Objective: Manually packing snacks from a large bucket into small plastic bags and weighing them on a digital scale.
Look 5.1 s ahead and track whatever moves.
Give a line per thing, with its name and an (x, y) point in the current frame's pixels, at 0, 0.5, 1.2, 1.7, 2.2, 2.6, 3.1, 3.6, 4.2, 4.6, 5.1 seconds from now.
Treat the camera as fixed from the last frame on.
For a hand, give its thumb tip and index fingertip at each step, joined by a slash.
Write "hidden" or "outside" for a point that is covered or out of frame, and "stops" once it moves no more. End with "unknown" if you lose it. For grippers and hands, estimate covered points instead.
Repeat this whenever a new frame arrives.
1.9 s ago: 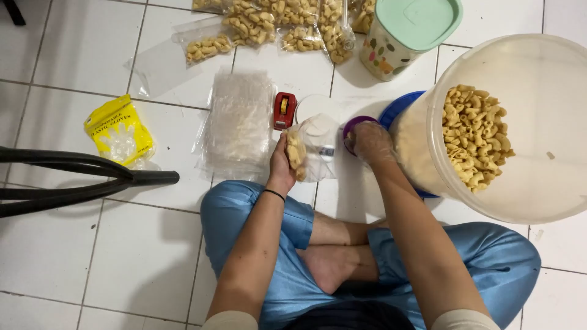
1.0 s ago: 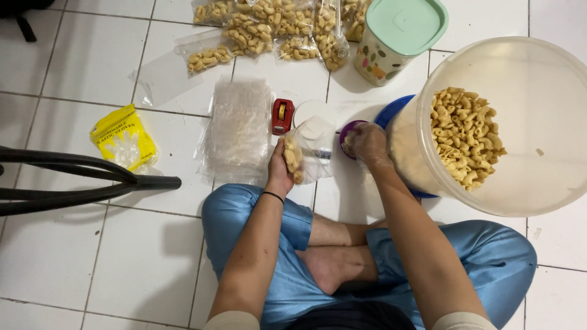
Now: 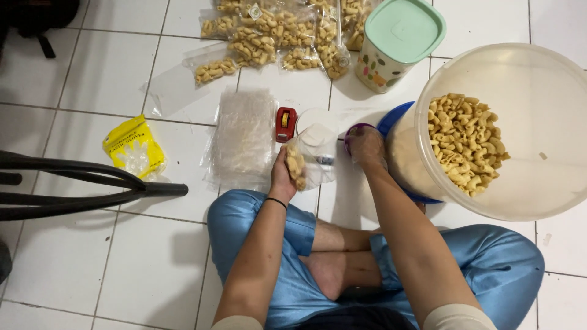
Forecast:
small clear plastic bag of snacks: (303, 164) (302, 166) (310, 160) (322, 168) (321, 174) (317, 171) (336, 167) (344, 188) (338, 181) stops
small white sachet: hidden hidden (358, 151) (330, 165) hidden hidden hidden (339, 196) (328, 189) (325, 186) (336, 186)
left hand: (281, 145)/(293, 151) (280, 147)/(293, 152) (285, 139)/(301, 147) (304, 147)/(312, 156) (299, 152)/(313, 157) (292, 153)/(306, 156) (299, 160)/(292, 160) (330, 174)/(327, 174) (320, 165)/(323, 164) stops
right hand: (348, 137)/(355, 135) (352, 136)/(354, 138) (360, 141)/(363, 133) (336, 162)/(339, 160) (325, 168)/(327, 162) (335, 147)/(343, 138) (354, 166)/(349, 163) (357, 180)/(356, 180) (372, 163)/(362, 162) (369, 163)/(364, 160) (359, 156)/(359, 153)

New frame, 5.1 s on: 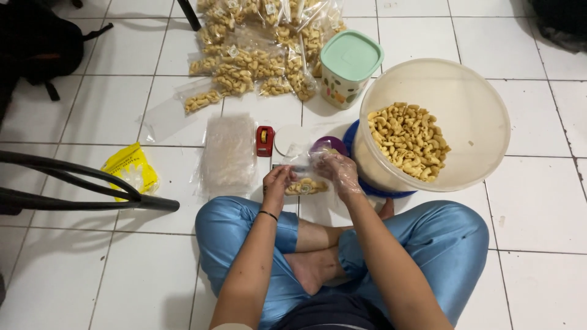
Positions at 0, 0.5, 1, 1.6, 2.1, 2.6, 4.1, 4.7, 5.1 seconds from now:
small clear plastic bag of snacks: (306, 179) (310, 175) (309, 172) (306, 172) (309, 167) (314, 172) (310, 169) (306, 171) (304, 171)
small white sachet: (306, 186) (308, 183) (308, 179) (304, 182) (301, 175) (310, 180) (300, 178) (299, 180) hidden
left hand: (288, 168)/(291, 166) (288, 164)/(293, 165) (290, 157)/(295, 158) (288, 146)/(295, 150) (288, 145)/(298, 148) (298, 152)/(307, 156) (293, 152)/(299, 151) stops
right hand: (322, 156)/(324, 155) (326, 156)/(327, 153) (339, 149)/(334, 151) (328, 150)/(327, 148) (329, 148)/(329, 150) (330, 147)/(329, 144) (329, 148)/(329, 148) (327, 153)/(329, 149) (328, 154)/(328, 153)

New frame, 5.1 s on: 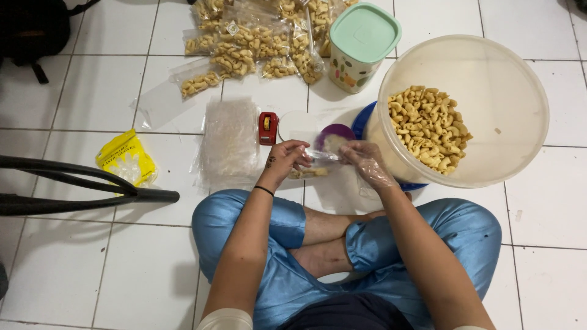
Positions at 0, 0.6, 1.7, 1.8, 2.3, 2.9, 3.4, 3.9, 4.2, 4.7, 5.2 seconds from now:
left hand: (303, 147)/(308, 145) (302, 150)/(309, 146) (307, 150)/(309, 146) (306, 151)/(308, 146) (306, 150)/(310, 146) (305, 151)/(310, 145) (302, 150)/(308, 144) (307, 152)/(308, 141) (305, 152)/(308, 147) (312, 160)/(315, 157) (301, 148)/(305, 141)
right hand: (341, 147)/(340, 146) (342, 153)/(339, 145) (341, 151)/(340, 150) (342, 151)/(343, 150) (344, 150)/(341, 149) (343, 151)/(342, 149) (348, 152)/(342, 146) (341, 153)/(341, 140) (341, 157)/(341, 152) (332, 166)/(333, 164) (347, 153)/(344, 150)

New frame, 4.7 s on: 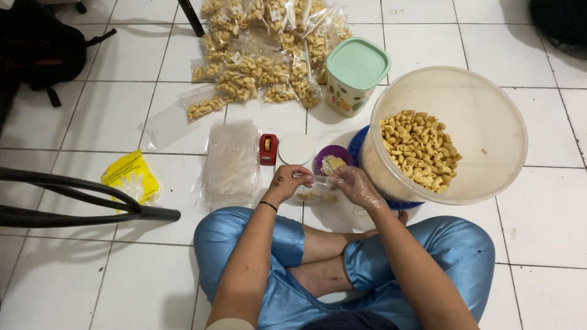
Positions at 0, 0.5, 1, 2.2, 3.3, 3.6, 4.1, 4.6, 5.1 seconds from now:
small clear plastic bag of snacks: (317, 191) (315, 176) (312, 177) (313, 178) (318, 178) (319, 178) (319, 177) (321, 180) (317, 184)
left hand: (310, 179)/(312, 175) (299, 167)/(303, 160) (296, 166)/(300, 161) (298, 167)/(303, 162) (303, 171)/(303, 161) (304, 171)/(303, 162) (302, 171)/(303, 165) stops
right hand: (329, 184)/(330, 183) (343, 172)/(340, 169) (344, 172)/(338, 164) (341, 168)/(336, 165) (338, 171)/(336, 164) (339, 172)/(337, 165) (342, 170)/(336, 165) (339, 170)/(338, 167) (337, 172)/(335, 165)

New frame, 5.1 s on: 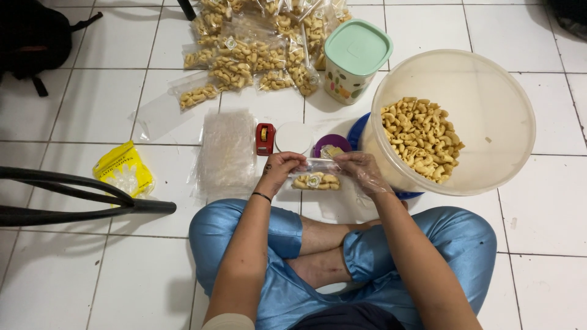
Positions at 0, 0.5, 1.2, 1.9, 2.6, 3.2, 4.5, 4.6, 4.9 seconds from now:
small clear plastic bag of snacks: (316, 176) (316, 173) (318, 174) (316, 176) (316, 182) (311, 172) (319, 159) stops
small white sachet: (314, 182) (308, 178) (314, 179) (314, 175) (315, 183) (310, 173) (316, 161) stops
left hand: (299, 162)/(305, 158) (303, 166)/(304, 156) (304, 168)/(303, 155) (303, 168)/(307, 160) (306, 175)/(307, 173) (297, 156)/(296, 155) (263, 141)/(265, 143) (264, 145)/(264, 146) (266, 151)/(264, 151)
right hand: (336, 164)/(334, 156) (337, 165)/(337, 158) (335, 165)/(332, 156) (334, 167)/(331, 160) (327, 178)/(327, 176) (327, 167)/(329, 162) (334, 154)/(334, 154) stops

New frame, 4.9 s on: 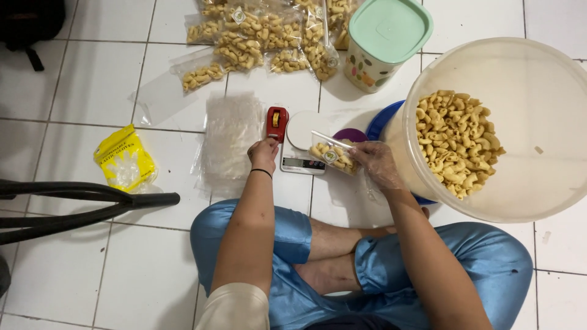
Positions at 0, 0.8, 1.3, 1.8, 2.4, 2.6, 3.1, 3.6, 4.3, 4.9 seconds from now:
small clear plastic bag of snacks: (334, 155) (331, 157) (328, 163) (333, 172) (334, 174) (334, 174) (335, 175) (331, 175) (334, 181) (327, 188)
small white sachet: (330, 157) (327, 159) (324, 165) hidden hidden hidden hidden hidden hidden (323, 192)
left hand: (274, 140)/(272, 139) (274, 142)/(275, 143) (294, 140)/(295, 131) (324, 167)/(318, 142) (325, 166)/(317, 145) (324, 167)/(317, 146) (324, 165)/(311, 145) (328, 168)/(306, 149) (325, 174)/(328, 171) (324, 182)/(325, 180)
right hand: (350, 152)/(350, 150) (349, 153)/(348, 153) (345, 161)/(344, 160) (343, 166)/(342, 163) (338, 171)/(337, 166) (338, 171)/(337, 167) (339, 170)/(336, 165) (343, 169)/(340, 167) (339, 177)/(336, 174) (330, 186)/(328, 178)

